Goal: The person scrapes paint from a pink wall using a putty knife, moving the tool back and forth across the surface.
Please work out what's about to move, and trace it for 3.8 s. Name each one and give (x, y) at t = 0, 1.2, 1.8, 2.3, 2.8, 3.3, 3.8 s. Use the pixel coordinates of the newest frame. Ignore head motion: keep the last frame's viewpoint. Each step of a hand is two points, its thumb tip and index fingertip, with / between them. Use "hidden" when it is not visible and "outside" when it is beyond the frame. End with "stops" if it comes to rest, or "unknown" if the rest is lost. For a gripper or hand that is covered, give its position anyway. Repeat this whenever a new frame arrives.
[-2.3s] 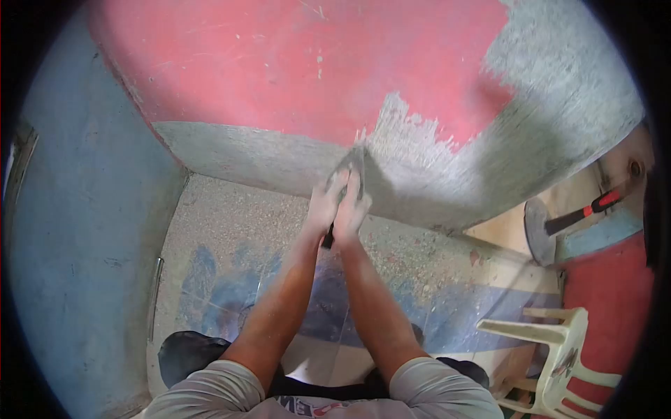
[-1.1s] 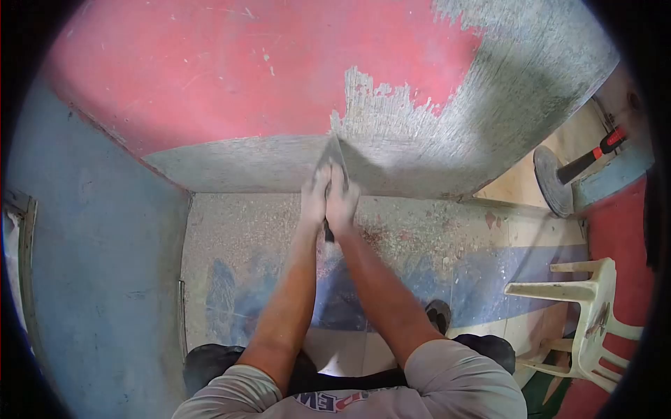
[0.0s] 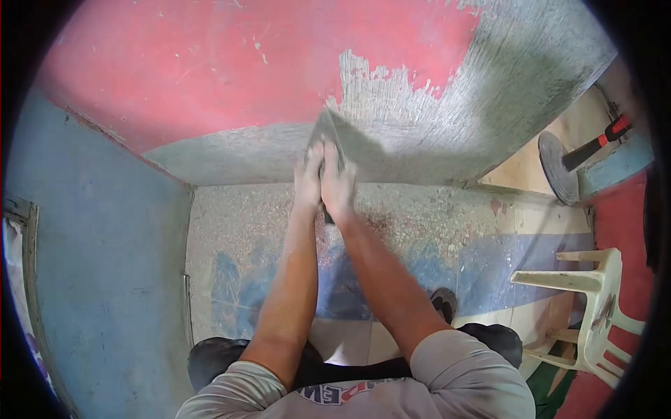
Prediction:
putty knife with black and orange handle: (324, 159) (318, 155) (324, 174) (316, 166) (314, 158) (319, 167) (321, 180)

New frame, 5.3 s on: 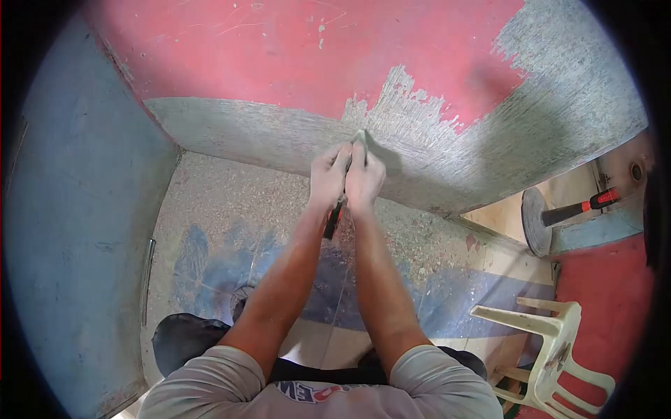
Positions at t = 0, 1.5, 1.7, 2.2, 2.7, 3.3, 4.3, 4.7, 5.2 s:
putty knife with black and orange handle: (346, 180) (348, 175) (351, 172) (350, 161) (331, 182) (319, 159) (323, 180) (320, 179) (324, 162)
left hand: (347, 148)/(354, 149) (350, 137)/(356, 137) (355, 134)/(360, 134) (353, 126)/(358, 126) (333, 153)/(340, 158) (322, 125)/(333, 133) (322, 149)/(332, 153) (320, 141)/(331, 152) (321, 130)/(329, 142)
right hand: (360, 141)/(354, 150) (364, 134)/(354, 150) (367, 131)/(359, 142) (366, 124)/(356, 139) (340, 157)/(333, 172) (334, 133)/(326, 138) (332, 149)/(328, 155) (333, 141)/(327, 151) (338, 128)/(331, 138)

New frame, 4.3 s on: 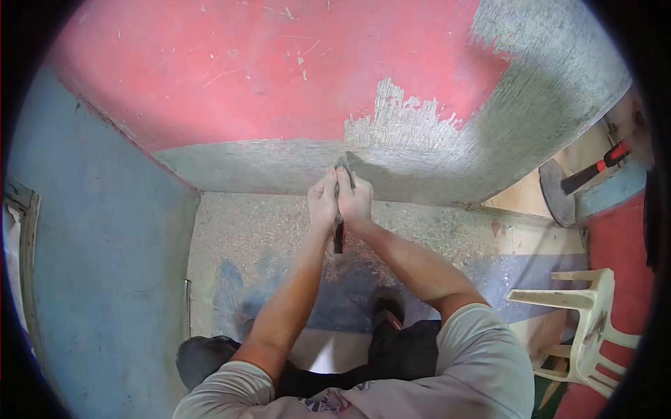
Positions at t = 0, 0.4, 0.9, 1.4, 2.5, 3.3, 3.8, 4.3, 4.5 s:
putty knife with black and orange handle: (339, 201) (336, 201) (336, 184) (337, 191) (335, 162) (336, 176) (328, 175) (327, 174) (332, 189)
left hand: (332, 171)/(342, 172) (328, 165)/(341, 173) (326, 154)/(338, 163) (329, 159)/(342, 171) (328, 127)/(339, 140) (331, 140)/(342, 144) (324, 143)/(336, 156) (319, 138)/(332, 149) (324, 151)/(332, 162)
right hand: (341, 171)/(339, 176) (340, 163)/(337, 172) (342, 150)/(338, 159) (341, 157)/(338, 169) (342, 122)/(336, 139) (345, 137)/(340, 146) (337, 141)/(333, 157) (334, 137)/(332, 143) (338, 149)/(334, 155)

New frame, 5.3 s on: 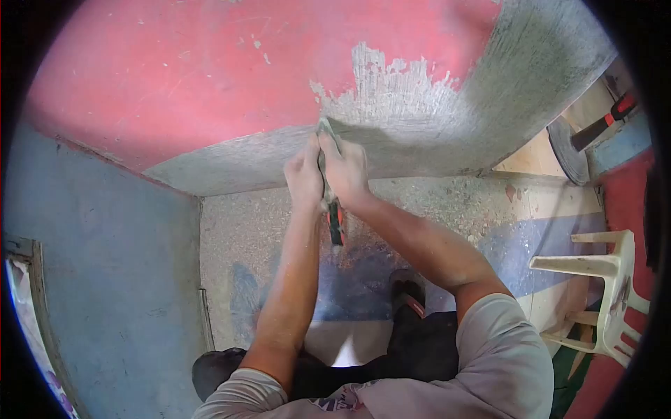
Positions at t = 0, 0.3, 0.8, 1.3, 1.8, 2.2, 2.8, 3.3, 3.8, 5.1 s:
putty knife with black and orange handle: (326, 180) (322, 178) (326, 174) (323, 154) (337, 158) (335, 145) (337, 176) (339, 159) (345, 149) (333, 155)
left hand: (311, 139)/(322, 146) (308, 138)/(320, 146) (313, 132)/(323, 142) (309, 107)/(324, 115) (323, 121)/(337, 124) (320, 111)/(334, 111) (319, 132)/(333, 133) (324, 117)/(336, 116) (327, 105)/(340, 106) (316, 107)/(328, 106)
right hand: (323, 137)/(326, 147) (322, 132)/(320, 144) (326, 124)/(323, 142) (322, 103)/(316, 120) (337, 110)/(329, 126) (333, 97)/(328, 117) (330, 121)/(326, 135) (336, 107)/(329, 125) (342, 98)/(331, 114) (330, 98)/(324, 115)

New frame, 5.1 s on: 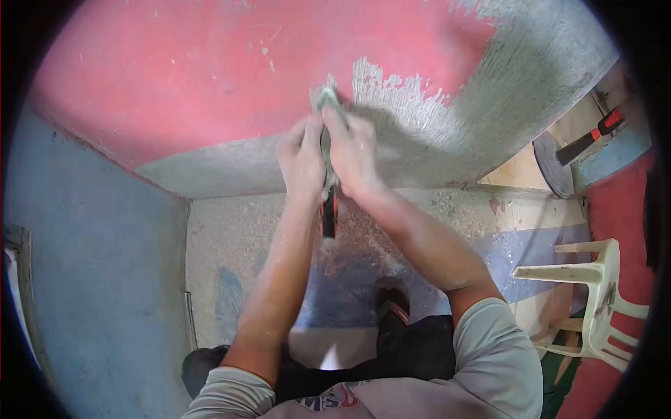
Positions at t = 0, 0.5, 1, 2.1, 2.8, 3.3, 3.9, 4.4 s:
putty knife with black and orange handle: (327, 162) (320, 173) (313, 178) (314, 155) (318, 173) (322, 151) (322, 160) (334, 175)
left hand: (315, 116)/(325, 115) (305, 132)/(318, 130) (301, 127)/(314, 125) (298, 101)/(308, 98) (305, 123)/(314, 118) (309, 97)/(320, 96) (310, 109)/(321, 111) (321, 122)/(332, 123)
right hand: (329, 108)/(321, 124) (325, 121)/(318, 136) (316, 119)/(311, 138) (317, 91)/(310, 115) (320, 110)/(311, 129) (329, 85)/(316, 109) (327, 105)/(323, 125) (336, 112)/(327, 130)

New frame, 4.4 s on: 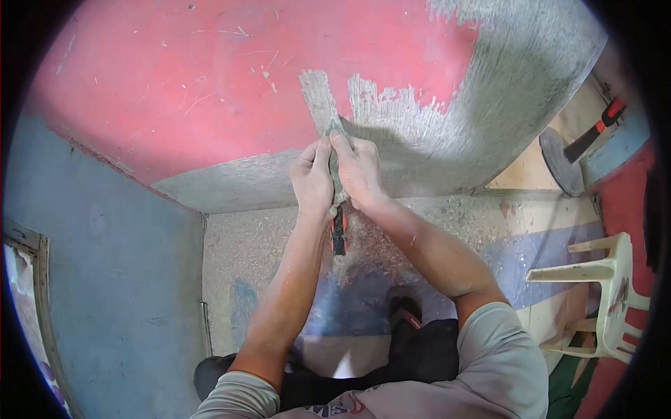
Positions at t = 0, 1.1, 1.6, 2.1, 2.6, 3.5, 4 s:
putty knife with black and orange handle: (338, 186) (337, 148) (347, 179) (344, 182) (347, 182) (348, 166) (354, 153)
left hand: (323, 138)/(333, 137) (321, 98)/(333, 95) (334, 146)/(341, 143) (332, 144)/(339, 142) (335, 143)/(341, 139) (334, 120)/(343, 120) (339, 108)/(349, 111)
right hand: (335, 128)/(329, 145) (337, 98)/(334, 122) (345, 137)/(338, 153) (341, 130)/(338, 147) (347, 137)/(343, 151) (347, 108)/(341, 129) (351, 99)/(346, 124)

